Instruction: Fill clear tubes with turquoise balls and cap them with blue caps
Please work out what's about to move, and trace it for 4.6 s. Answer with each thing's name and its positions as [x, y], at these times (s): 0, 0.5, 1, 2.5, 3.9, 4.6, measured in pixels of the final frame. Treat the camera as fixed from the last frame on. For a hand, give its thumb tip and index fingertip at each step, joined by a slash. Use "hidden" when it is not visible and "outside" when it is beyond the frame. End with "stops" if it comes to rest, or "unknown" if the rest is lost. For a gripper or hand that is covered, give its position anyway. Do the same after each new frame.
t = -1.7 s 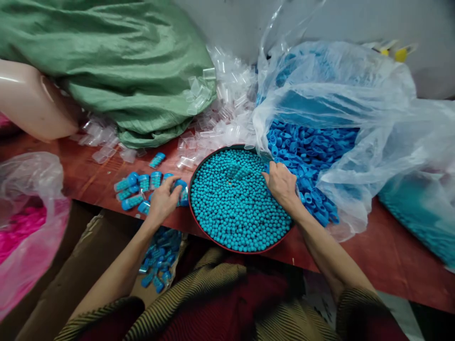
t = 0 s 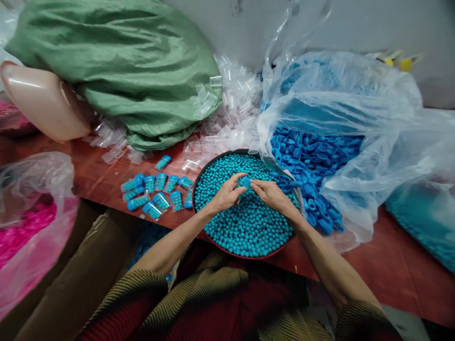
clear tube of turquoise balls: [243, 183] [243, 192] [244, 192] [151, 184] stops
blue cap: [249, 182] [249, 192] [249, 191] [155, 178] stops
clear tube of turquoise balls: hidden hidden hidden [239, 176] [247, 176] [247, 184]
blue cap: hidden hidden hidden [261, 184] [253, 175] [252, 184]
left hand: [246, 189]/[248, 176] [247, 195]/[247, 187] [249, 199]/[249, 183] [244, 177]/[242, 168] [250, 183]/[250, 172] [249, 192]/[250, 176]
right hand: [251, 185]/[245, 191] [254, 196]/[248, 190] [242, 207]/[245, 184] [257, 186]/[258, 176] [255, 179]/[249, 176] [256, 189]/[247, 187]

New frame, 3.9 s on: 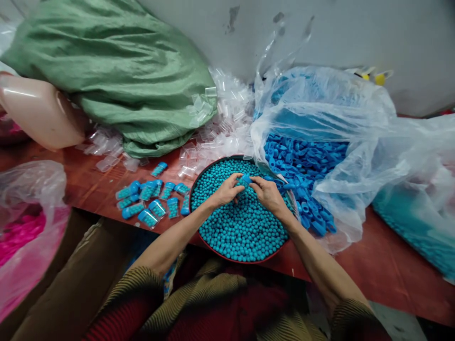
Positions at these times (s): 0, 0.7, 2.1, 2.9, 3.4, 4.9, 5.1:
clear tube of turquoise balls: [242, 181] [243, 189] [242, 201] [162, 191] stops
blue cap: [248, 180] [248, 189] [246, 197] [164, 184] stops
bunch of empty clear tubes: hidden hidden hidden hidden [225, 147] [226, 144] [233, 167]
left hand: [246, 188]/[245, 177] [244, 197]/[245, 181] [246, 201]/[247, 194] [188, 198]/[191, 187] [190, 194]/[194, 184] [221, 141]/[221, 138] [230, 155]/[230, 154]
right hand: [250, 184]/[244, 182] [251, 194]/[243, 192] [232, 213]/[243, 188] [229, 247]/[222, 233] [236, 212]/[228, 201] [230, 149]/[230, 139] [238, 168]/[236, 158]

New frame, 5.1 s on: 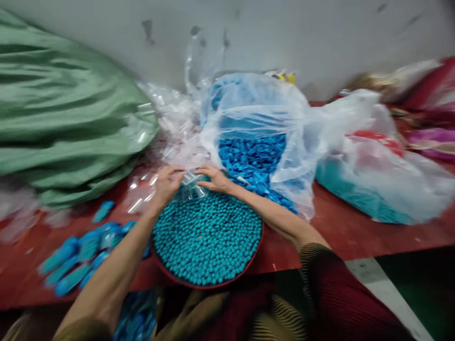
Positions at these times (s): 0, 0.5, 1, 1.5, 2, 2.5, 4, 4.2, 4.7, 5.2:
left hand: [182, 174]/[183, 172] [185, 203]/[188, 191] [205, 206]/[207, 202] [197, 215]/[197, 210] [207, 226]/[209, 208] [207, 234]/[208, 221] [209, 237]/[208, 213] [208, 238]/[207, 215] [209, 239]/[210, 219] [209, 236]/[207, 205]
right hand: [196, 185]/[192, 174] [212, 195]/[207, 190] [218, 208]/[214, 206] [210, 215]/[211, 213] [214, 202]/[212, 199] [209, 212]/[207, 214] [204, 201]/[200, 200] [179, 207]/[178, 200] [209, 207]/[203, 209] [211, 202]/[205, 195]

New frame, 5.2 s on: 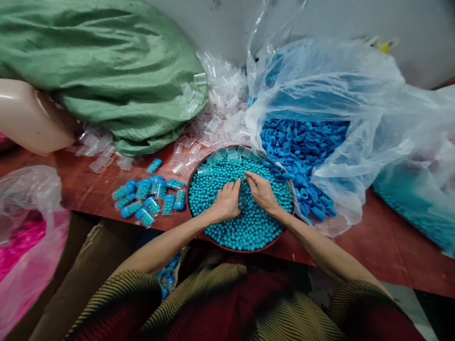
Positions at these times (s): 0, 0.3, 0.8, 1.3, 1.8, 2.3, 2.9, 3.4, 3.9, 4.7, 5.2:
left hand: [237, 208]/[240, 180] [239, 207]/[243, 187] [227, 209]/[230, 184] [235, 210]/[232, 184] [231, 207]/[230, 186] [214, 208]/[215, 187] [221, 206]/[219, 184] [226, 204]/[220, 182] [244, 197]/[237, 175] [246, 203]/[232, 173] [246, 202]/[230, 173]
right hand: [246, 178]/[240, 171] [231, 183]/[225, 177] [245, 167]/[242, 167] [235, 169]/[225, 167] [229, 172]/[221, 168] [238, 223]/[229, 212] [249, 160]/[245, 164] [246, 158]/[239, 166] [233, 178]/[230, 174] [243, 161]/[236, 167] [237, 159]/[232, 166]

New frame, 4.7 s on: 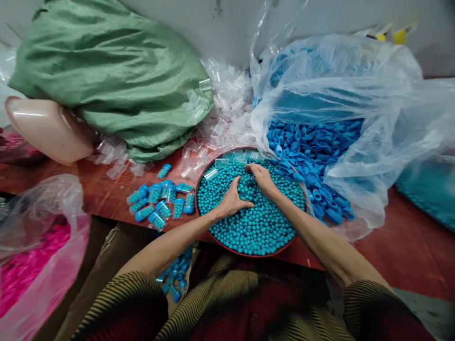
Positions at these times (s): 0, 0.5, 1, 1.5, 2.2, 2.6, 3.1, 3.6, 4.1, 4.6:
clear tube of turquoise balls: hidden hidden hidden hidden hidden [242, 190] [245, 197] [243, 198] [247, 200] [244, 201]
blue cap: hidden hidden hidden hidden hidden hidden hidden [269, 191] [254, 196] [262, 204]
left hand: [256, 206]/[240, 176] [255, 205]/[238, 175] [241, 206]/[233, 181] [246, 202]/[242, 192] [239, 200]/[237, 197] [243, 206]/[244, 199] [249, 206]/[249, 199] [246, 202]/[245, 197] [251, 207]/[252, 198] [247, 207]/[249, 197]
right hand: [251, 163]/[244, 169] [244, 161]/[239, 169] [266, 180]/[260, 178] [243, 180]/[246, 177] [265, 175]/[258, 173] [272, 193]/[263, 192] [267, 197]/[271, 194] [269, 194]/[265, 190] [259, 200]/[252, 195] [266, 206]/[259, 201]

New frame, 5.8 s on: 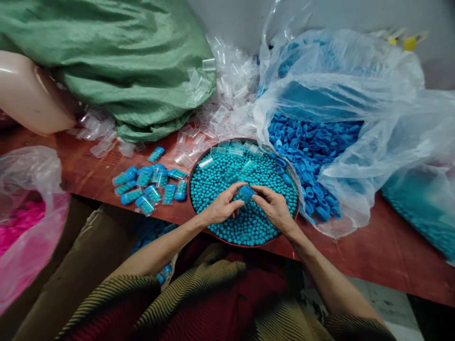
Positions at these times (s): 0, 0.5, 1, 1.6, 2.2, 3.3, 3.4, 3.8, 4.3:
clear tube of turquoise balls: [243, 193] [243, 191] [243, 193] [243, 195] [242, 195] [216, 193] [191, 188] [165, 191] [165, 191]
blue cap: [248, 192] [249, 189] [248, 192] [247, 194] [246, 193] [220, 191] [195, 186] [167, 184] [167, 184]
left hand: [245, 203]/[247, 184] [247, 200]/[247, 184] [248, 203]/[248, 184] [248, 202]/[248, 191] [246, 203]/[248, 184] [220, 197]/[220, 189] [197, 190]/[197, 182] [199, 184]/[199, 178] [241, 188]/[243, 182]
right hand: [253, 195]/[247, 190] [254, 194]/[246, 187] [252, 195]/[248, 195] [256, 202]/[249, 197] [235, 214]/[242, 184] [231, 206]/[232, 186] [255, 186]/[259, 176] [273, 179]/[277, 178] [260, 192]/[259, 185]

